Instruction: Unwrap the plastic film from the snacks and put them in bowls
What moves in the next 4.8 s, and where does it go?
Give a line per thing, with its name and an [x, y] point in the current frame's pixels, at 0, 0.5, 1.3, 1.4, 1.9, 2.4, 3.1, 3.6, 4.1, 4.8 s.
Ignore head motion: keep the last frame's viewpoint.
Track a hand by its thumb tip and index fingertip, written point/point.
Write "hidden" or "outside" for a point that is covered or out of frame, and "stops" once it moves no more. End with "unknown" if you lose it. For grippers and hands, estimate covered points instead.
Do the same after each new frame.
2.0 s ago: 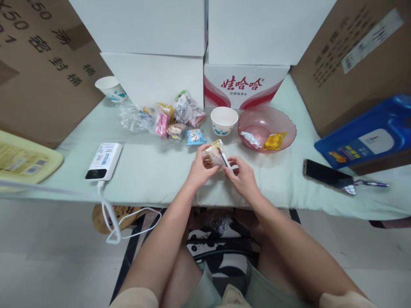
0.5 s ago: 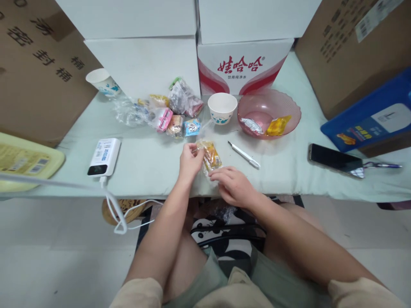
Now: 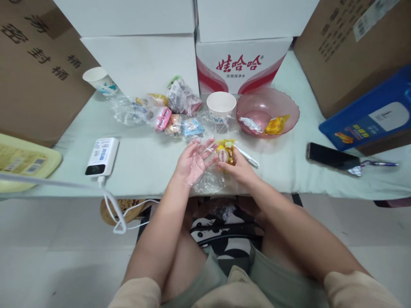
yellow snack packet: [225, 153] [227, 162] [269, 93] [266, 95] [263, 108] stops
clear plastic film: [209, 167] [192, 167] [171, 156] [172, 155] [167, 151] [203, 166] [210, 162] [212, 164] [217, 164] [213, 171]
left hand: [200, 141]/[199, 143] [161, 138]/[170, 134] [153, 135]/[163, 137] [155, 135]/[164, 137] [157, 137]/[163, 138] [193, 151]/[195, 146] [182, 144]/[184, 148] [181, 148]/[175, 139] [188, 160]/[189, 157] [180, 142]/[179, 150]
right hand: [217, 163]/[222, 147] [231, 161]/[212, 163] [268, 102]/[272, 97] [267, 105]/[270, 101] [260, 104]/[260, 101] [221, 154]/[225, 144] [245, 150]/[249, 143] [250, 146]/[255, 136] [249, 151]/[248, 149] [251, 161]/[252, 145]

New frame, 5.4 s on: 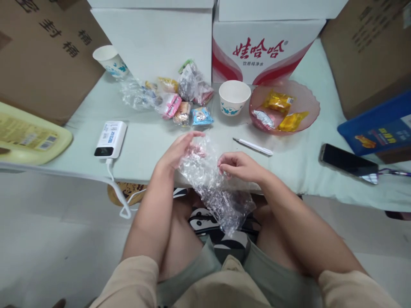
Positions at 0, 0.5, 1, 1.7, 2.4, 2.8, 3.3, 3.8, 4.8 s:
clear plastic film: [213, 184] [221, 157] [219, 163] [220, 161] [223, 157] [227, 158] [228, 148] [236, 146] [223, 146]
left hand: [195, 128]/[202, 137] [217, 139]/[216, 140] [214, 152]/[213, 144] [209, 157]/[209, 141] [219, 151]/[216, 147] [205, 143]/[207, 150] [212, 148]/[204, 132] [236, 153]/[230, 136] [220, 148]/[218, 137]
right hand: [218, 167]/[219, 169] [233, 149]/[229, 143] [238, 155]/[235, 136] [230, 158]/[237, 134] [234, 149]/[235, 152] [250, 149]/[243, 154] [244, 148]/[248, 147] [241, 152]/[243, 154] [221, 142]/[233, 145]

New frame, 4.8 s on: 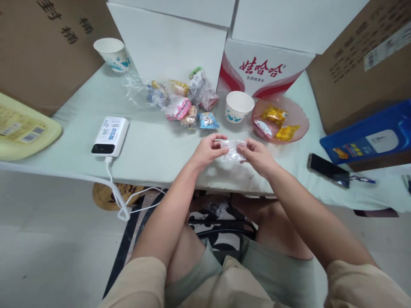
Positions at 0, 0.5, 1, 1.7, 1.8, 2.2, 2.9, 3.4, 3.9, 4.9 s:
clear plastic film: [232, 150] [253, 113] [235, 106] [239, 105] stops
white pen-shaped craft knife: [277, 152] [277, 152] [277, 152] [262, 148] [260, 148] [255, 146] [245, 147] [249, 144] [253, 149] [253, 149]
blue snack packet: [208, 121] [208, 121] [208, 121] [234, 129] [244, 134] [227, 139] [221, 134] [228, 143] [231, 149] [249, 147]
clear plastic film: [208, 121] [208, 121] [208, 121] [234, 129] [244, 134] [228, 140] [222, 134] [227, 142] [226, 139] [222, 153]
left hand: [232, 152]/[228, 141] [216, 138]/[213, 136] [219, 139]/[219, 142] [229, 149]/[225, 155] [229, 143]/[224, 150] [232, 138]/[222, 128] [226, 140]/[214, 122] [218, 134]/[211, 124] [220, 131]/[213, 129] [205, 130]/[210, 134]
right hand: [235, 146]/[242, 150] [256, 118]/[258, 117] [224, 96]/[231, 103] [232, 128]/[227, 122] [250, 133]/[243, 130] [252, 151]/[250, 145] [250, 153]/[242, 152] [246, 155]/[244, 142] [241, 155]/[239, 157] [251, 150]/[243, 146]

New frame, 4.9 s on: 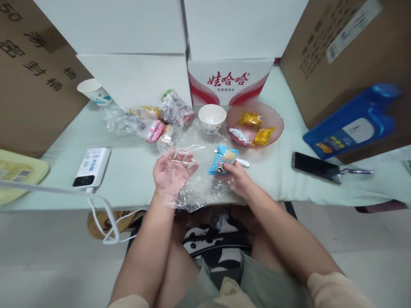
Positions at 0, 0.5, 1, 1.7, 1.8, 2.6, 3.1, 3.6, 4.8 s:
blue snack packet: [223, 160] [236, 155] [234, 135] [233, 117] stops
clear plastic film: [193, 171] [183, 162] [177, 157] [185, 163] [184, 165] [187, 162] [191, 172] [189, 176] [194, 173]
left hand: [170, 152]/[175, 155] [159, 148]/[161, 154] [157, 146]/[157, 150] [172, 142]/[172, 151] [176, 148]/[173, 153] [161, 157]/[164, 158] [185, 194]/[186, 193] [170, 189]/[173, 192] [169, 181]/[162, 175]
right hand: [222, 163]/[218, 159] [240, 153]/[231, 146] unknown

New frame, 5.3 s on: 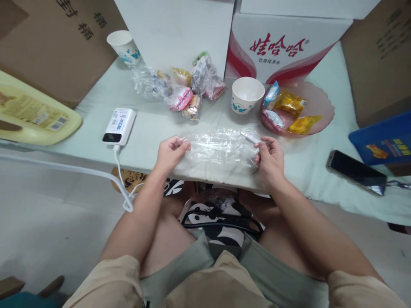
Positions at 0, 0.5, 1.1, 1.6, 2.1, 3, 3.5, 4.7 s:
clear plastic film: [220, 147] [215, 146] [213, 145] [207, 145] [208, 152] [208, 150] [212, 148] [218, 164]
left hand: [193, 143]/[186, 147] [178, 133]/[180, 145] [179, 133]/[174, 149] [173, 140]/[169, 144] [176, 149]/[172, 153] [176, 137]/[165, 128] [182, 140]/[175, 127] [205, 152]/[193, 144]
right hand: [259, 141]/[260, 141] [253, 143]/[257, 138] [256, 142]/[269, 129] [242, 148]/[245, 136] [246, 151]/[243, 139] [244, 153]/[240, 141] [246, 152]/[247, 138] [221, 158]/[222, 142]

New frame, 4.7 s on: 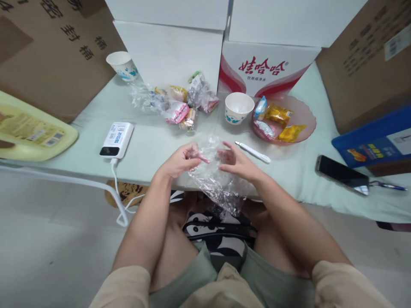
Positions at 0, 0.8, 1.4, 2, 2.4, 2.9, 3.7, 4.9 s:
clear plastic film: [217, 174] [226, 156] [224, 165] [215, 161] [219, 164] [226, 158] [232, 147] [256, 126]
left hand: [204, 163]/[193, 155] [214, 151]/[214, 149] [213, 157]/[216, 154] [205, 151]/[202, 137] [210, 147]/[209, 138] [223, 153]/[217, 150] [214, 149]/[213, 135] [230, 130]/[227, 128]
right hand: [219, 167]/[220, 152] [236, 154]/[233, 152] [233, 164]/[242, 139] [226, 181]/[219, 164] [229, 160]/[230, 151] [236, 156]/[240, 158] [242, 149]/[248, 147] [253, 126]/[257, 125]

